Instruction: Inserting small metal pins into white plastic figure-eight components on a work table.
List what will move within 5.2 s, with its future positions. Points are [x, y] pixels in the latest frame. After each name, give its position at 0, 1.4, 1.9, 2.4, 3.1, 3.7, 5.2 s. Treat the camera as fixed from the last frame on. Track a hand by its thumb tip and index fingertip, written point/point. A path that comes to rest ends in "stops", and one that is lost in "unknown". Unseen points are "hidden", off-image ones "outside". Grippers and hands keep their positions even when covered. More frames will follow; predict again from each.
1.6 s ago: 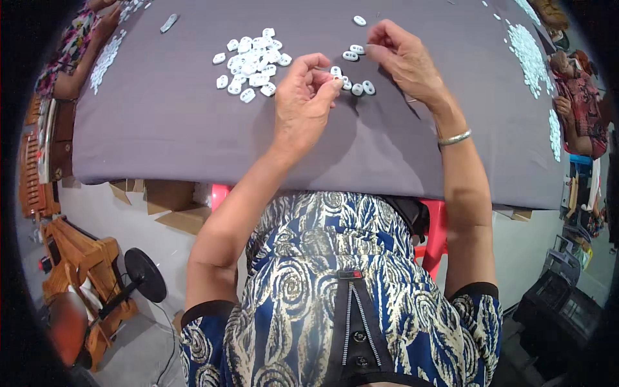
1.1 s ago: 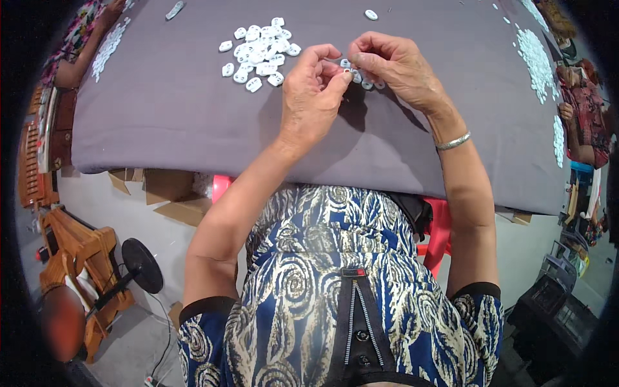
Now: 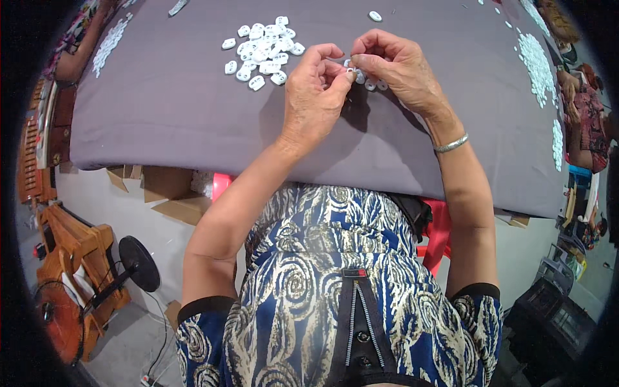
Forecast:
small white plastic two-hole insert: [350, 71] [343, 70] [347, 71] [347, 71] [347, 72] [358, 82] [355, 81]
white oval two-hole plastic cover: [382, 85] [382, 85] [386, 85] [388, 82] [391, 77] [369, 67] [359, 76]
left hand: [351, 74]/[342, 57] [348, 73]/[335, 54] [350, 73]/[338, 54] [351, 73]/[340, 56] [350, 74]/[340, 59] [360, 86]/[352, 69] [359, 84]/[351, 64]
right hand: [356, 59]/[355, 57] [393, 69]/[390, 61] [387, 86]/[387, 76] [396, 69]/[398, 61] [391, 80]/[396, 69] [373, 64]/[369, 62] [367, 74]/[363, 70]

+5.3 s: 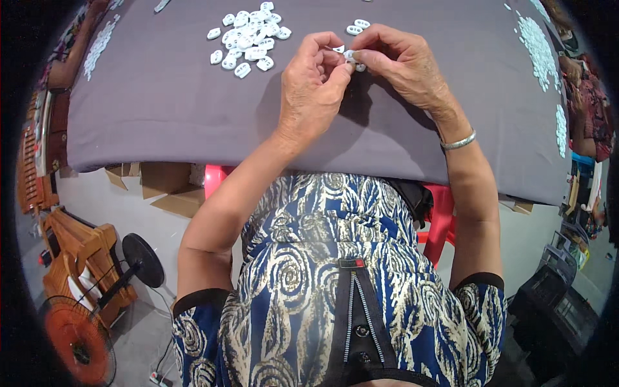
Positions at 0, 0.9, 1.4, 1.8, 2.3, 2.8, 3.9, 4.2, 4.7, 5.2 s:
white oval two-hole plastic cover: [350, 56] [354, 59] [355, 73] [357, 60] [318, 79] hidden hidden hidden hidden hidden
left hand: [351, 64]/[340, 45] [349, 58]/[344, 42] [349, 64]/[343, 48] [343, 50]/[344, 38] [290, 44]/[337, 55] [295, 36]/[324, 61] [278, 51]/[274, 49] [252, 49]/[240, 36] [264, 68]/[257, 59] [260, 65]/[254, 59]
right hand: [358, 56]/[355, 52] [359, 68]/[351, 49] [346, 80]/[354, 63] [342, 77]/[359, 63] [311, 94]/[322, 81] [318, 92]/[318, 81] [363, 34]/[363, 27] outside outside outside

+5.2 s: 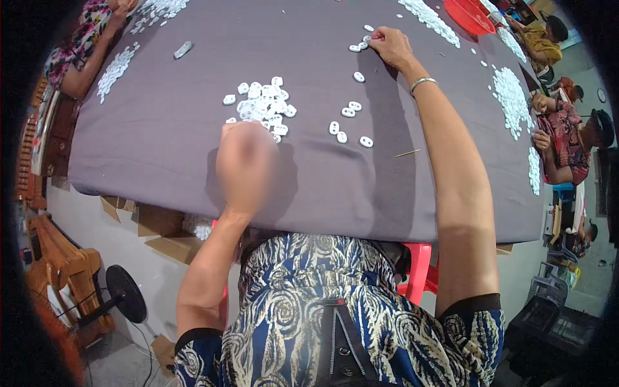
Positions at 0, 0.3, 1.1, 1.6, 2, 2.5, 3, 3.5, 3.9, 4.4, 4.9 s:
small white plastic two-hole insert: hidden hidden [339, 151] [336, 156] [330, 143] [325, 146] [322, 149] [322, 155] stops
white oval two-hole plastic cover: [367, 141] [367, 141] [367, 141] [367, 141] [367, 141] [367, 141] [367, 141] [367, 141] [358, 144] stops
white oval two-hole plastic cover: hidden hidden hidden hidden hidden hidden [357, 145] [357, 145] [349, 145] [344, 150] [344, 150]
left hand: [266, 136]/[263, 131] [267, 138]/[264, 132] [314, 143]/[314, 129] [311, 143]/[308, 130] [329, 151]/[323, 127] [323, 150]/[319, 124] [321, 151]/[314, 128] [320, 157]/[312, 135] [322, 155]/[315, 134] [321, 154]/[314, 134] [318, 159]/[311, 136]
right hand: [369, 40]/[375, 39] [372, 45]/[381, 48] [350, 140]/[350, 135] [341, 155]/[340, 146] [334, 140]/[332, 138] [334, 147]/[333, 143] [386, 107]/[385, 103] [377, 130]/[380, 122] [360, 143]/[361, 132] [394, 84]/[392, 82] [366, 69]/[375, 70]

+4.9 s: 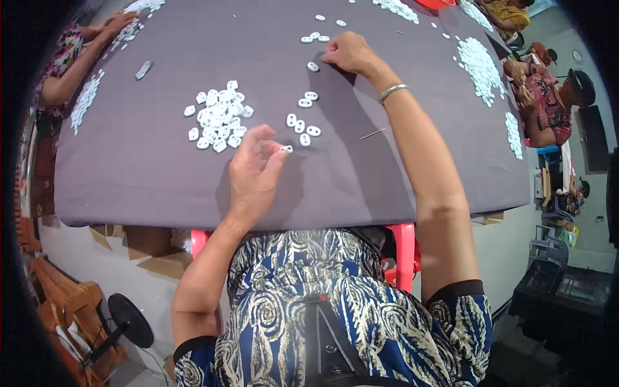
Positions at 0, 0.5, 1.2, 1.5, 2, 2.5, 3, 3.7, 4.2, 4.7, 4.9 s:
small white plastic two-hole insert: [286, 149] [302, 141] [301, 144] [303, 145] [300, 147] [295, 143] [301, 147] [300, 145] [299, 144] [294, 146] [292, 148]
white oval two-hole plastic cover: [313, 131] [313, 131] [313, 131] [313, 131] [313, 131] [313, 131] [313, 131] hidden hidden [312, 111] [313, 110]
left hand: [282, 153]/[271, 132] [298, 145]/[287, 125] [296, 148]/[286, 126] [297, 150]/[288, 126] [296, 152]/[282, 127] [292, 147]/[276, 126] [296, 150]/[277, 130] [293, 153]/[278, 133] [296, 147]/[281, 129] [290, 149]/[287, 139] [291, 149]/[289, 142]
right hand: [322, 58]/[332, 57] [311, 113]/[310, 118] [298, 131]/[297, 137] [299, 132]/[297, 133] [300, 138]/[302, 135] [297, 134]/[303, 137] [328, 101]/[326, 100] [318, 136]/[319, 129] [320, 125]/[318, 121] [315, 113]/[311, 105] [313, 112]/[309, 108]

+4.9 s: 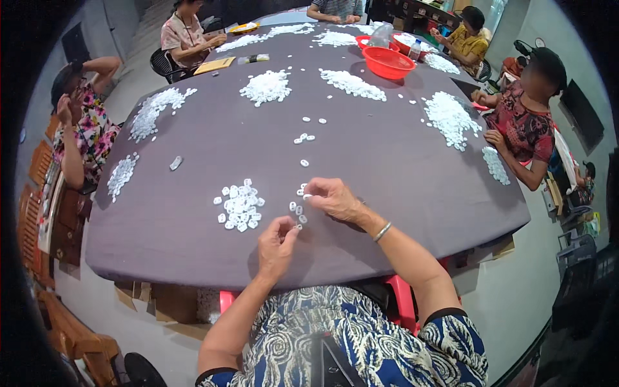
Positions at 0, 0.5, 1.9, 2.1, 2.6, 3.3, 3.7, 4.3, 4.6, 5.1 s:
white oval two-hole plastic cover: [308, 196] [310, 189] [384, 59] [386, 59] [365, 73] [298, 208] [296, 210] [294, 215] [294, 216] [297, 220]
right hand: [309, 198]/[307, 196] [313, 187]/[310, 187] [384, 61]/[387, 53] [385, 60]/[390, 59] [370, 75]/[368, 75] [302, 201]/[302, 205] [299, 203]/[301, 208] [300, 210]/[301, 212] [299, 212]/[301, 214] [303, 216]/[303, 216]

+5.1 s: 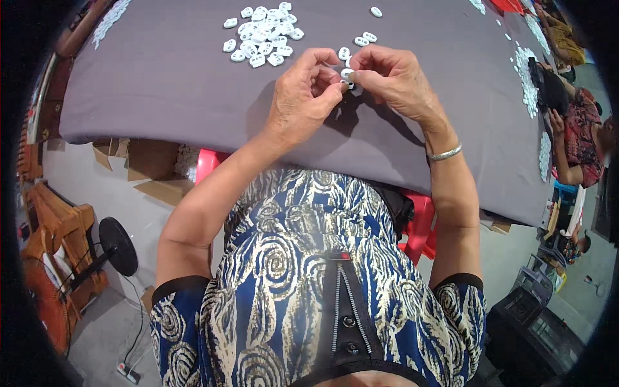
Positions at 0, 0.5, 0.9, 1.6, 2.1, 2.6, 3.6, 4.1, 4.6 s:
white oval two-hole plastic cover: [347, 74] [347, 78] [347, 73] [347, 75] [345, 78] [346, 74] [344, 89] [341, 92] hidden
left hand: [340, 86]/[337, 62] [343, 87]/[340, 66] [343, 82]/[337, 60] [343, 85]/[339, 61] [344, 84]/[343, 65] [340, 83]/[340, 63] [339, 81]/[341, 64] [339, 83]/[344, 68] [350, 71]/[358, 56]
right hand: [355, 73]/[354, 73] [357, 78]/[357, 81] [369, 67]/[359, 63] [361, 75]/[351, 67] [357, 79]/[349, 72] [353, 94]/[347, 63] [335, 102]/[345, 85] [333, 100]/[347, 90] [331, 99]/[323, 86]

